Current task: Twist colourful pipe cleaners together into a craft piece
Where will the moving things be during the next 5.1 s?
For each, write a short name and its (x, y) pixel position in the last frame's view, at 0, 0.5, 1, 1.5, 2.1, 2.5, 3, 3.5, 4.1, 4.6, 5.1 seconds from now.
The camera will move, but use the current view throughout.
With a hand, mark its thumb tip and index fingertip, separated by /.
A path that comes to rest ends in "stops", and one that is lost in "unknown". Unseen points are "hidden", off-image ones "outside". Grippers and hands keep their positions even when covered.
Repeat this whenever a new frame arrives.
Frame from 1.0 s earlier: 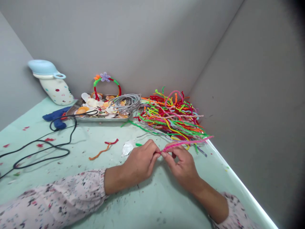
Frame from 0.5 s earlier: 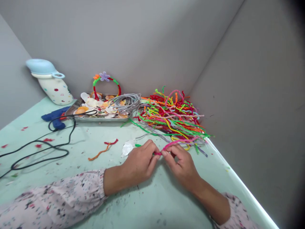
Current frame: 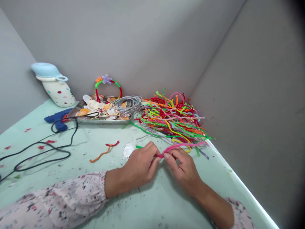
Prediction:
pink pipe cleaner on green-tipped wire craft piece: (165, 152) (164, 149) (163, 147) (163, 148) (164, 149) (164, 150) (164, 151) (162, 157) (162, 158) (162, 155) (162, 155)
right hand: (165, 154)/(164, 158) (165, 155)/(164, 155) (167, 158)/(161, 154) (167, 157)/(161, 155) (167, 158)/(162, 154) (168, 159)/(163, 155) (167, 158)/(163, 157) (168, 159)/(164, 156) (168, 158)/(164, 157) (168, 156)/(164, 154) (168, 155)/(165, 151)

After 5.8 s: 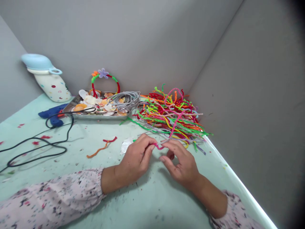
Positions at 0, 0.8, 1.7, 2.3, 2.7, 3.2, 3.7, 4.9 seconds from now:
pink pipe cleaner on green-tipped wire craft piece: (160, 148) (156, 146) (161, 156) (160, 158) (162, 158) (163, 158) (165, 153) (165, 149)
left hand: (154, 146)/(158, 147) (147, 137)/(150, 138) (157, 150)/(161, 150) (156, 151)/(159, 153) (158, 152)/(160, 153) (158, 153)/(161, 154) stops
right hand: (162, 158)/(162, 147) (161, 163)/(163, 152) (166, 153)/(165, 152) (164, 154)/(163, 151) (165, 153)/(164, 151) (165, 153)/(164, 153) (161, 154)/(165, 157) (164, 151)/(165, 159)

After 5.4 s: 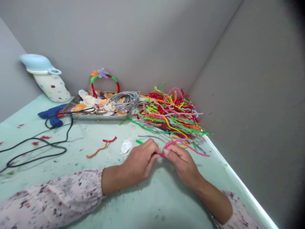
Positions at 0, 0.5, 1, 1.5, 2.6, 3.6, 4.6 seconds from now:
pink pipe cleaner on green-tipped wire craft piece: (165, 148) (163, 146) (162, 146) (162, 145) (162, 148) (160, 153) (161, 155)
left hand: (158, 155)/(161, 157) (157, 151)/(159, 151) (158, 152)/(158, 153) (157, 151)/(160, 152) (157, 153)/(161, 154) stops
right hand: (164, 149)/(168, 160) (164, 152)/(163, 152) (163, 152)/(162, 152) (165, 151)/(165, 149) (164, 153)/(163, 153) (165, 154)/(163, 156) (164, 151)/(164, 159)

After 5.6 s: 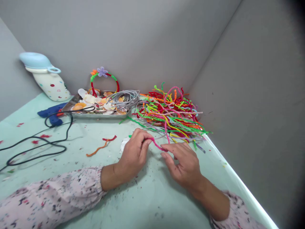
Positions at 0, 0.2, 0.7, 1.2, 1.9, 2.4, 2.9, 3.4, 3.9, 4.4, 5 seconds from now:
pink pipe cleaner on green-tipped wire craft piece: (158, 146) (158, 146) (157, 140) (161, 151) (163, 155) (164, 156) (165, 151) (164, 150) (163, 147) (163, 148) (161, 151)
left hand: (150, 140)/(153, 141) (150, 140)/(153, 141) (146, 136)/(149, 136) (153, 143)/(156, 141) (157, 149)/(159, 150) (156, 149)/(159, 151) (157, 152)/(161, 154) (155, 151)/(159, 152) (155, 151)/(158, 152) (156, 157)/(156, 154) (156, 156)/(156, 154)
right hand: (163, 154)/(161, 149) (164, 157)/(162, 153) (160, 170)/(156, 162) (164, 151)/(161, 149) (163, 150)/(162, 147) (164, 151)/(163, 150) (161, 154)/(164, 154) (162, 152)/(161, 151) (162, 150)/(162, 152) (161, 150)/(162, 156) (165, 147)/(162, 152)

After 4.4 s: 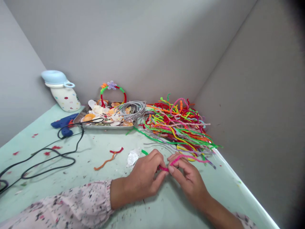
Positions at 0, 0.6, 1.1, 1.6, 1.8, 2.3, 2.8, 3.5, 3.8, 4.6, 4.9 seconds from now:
pink pipe cleaner on green-tipped wire craft piece: (171, 164) (170, 167) (171, 169) (168, 161) (168, 163) (169, 163) (168, 163) (168, 164) (167, 168) stops
left hand: (164, 173)/(165, 171) (165, 173)/(165, 170) (165, 173)/(165, 172) (162, 166)/(164, 167) (162, 166)/(165, 167) (163, 166)/(165, 167) (163, 167)/(165, 168) (163, 167)/(166, 168) (163, 170)/(166, 171) stops
right hand: (170, 167)/(170, 173) (174, 163)/(171, 168) (174, 160)/(173, 169) (171, 168)/(170, 165) (169, 168)/(169, 166) (169, 167)/(169, 164) (170, 167)/(169, 165) (170, 167)/(169, 165) (171, 168)/(170, 170) stops

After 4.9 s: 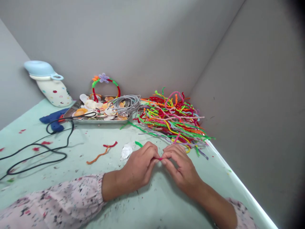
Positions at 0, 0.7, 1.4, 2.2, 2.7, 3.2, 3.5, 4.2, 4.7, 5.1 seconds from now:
pink pipe cleaner on green-tipped wire craft piece: (160, 158) (160, 155) (159, 153) (160, 152) (164, 161) (162, 164) (164, 164) (165, 160) (166, 157) (165, 156)
left hand: (157, 159)/(160, 161) (156, 154)/(158, 155) (152, 149)/(155, 151) (150, 148)/(154, 150) (156, 155)/(159, 155) (158, 158)/(160, 160) stops
right hand: (164, 159)/(163, 161) (167, 155)/(164, 150) (162, 163)/(160, 153) (156, 169)/(150, 157) (169, 159)/(167, 160) (164, 159)/(163, 158) (165, 160)/(163, 159) (163, 161)/(164, 160) (165, 158)/(165, 162) (165, 157)/(166, 164)

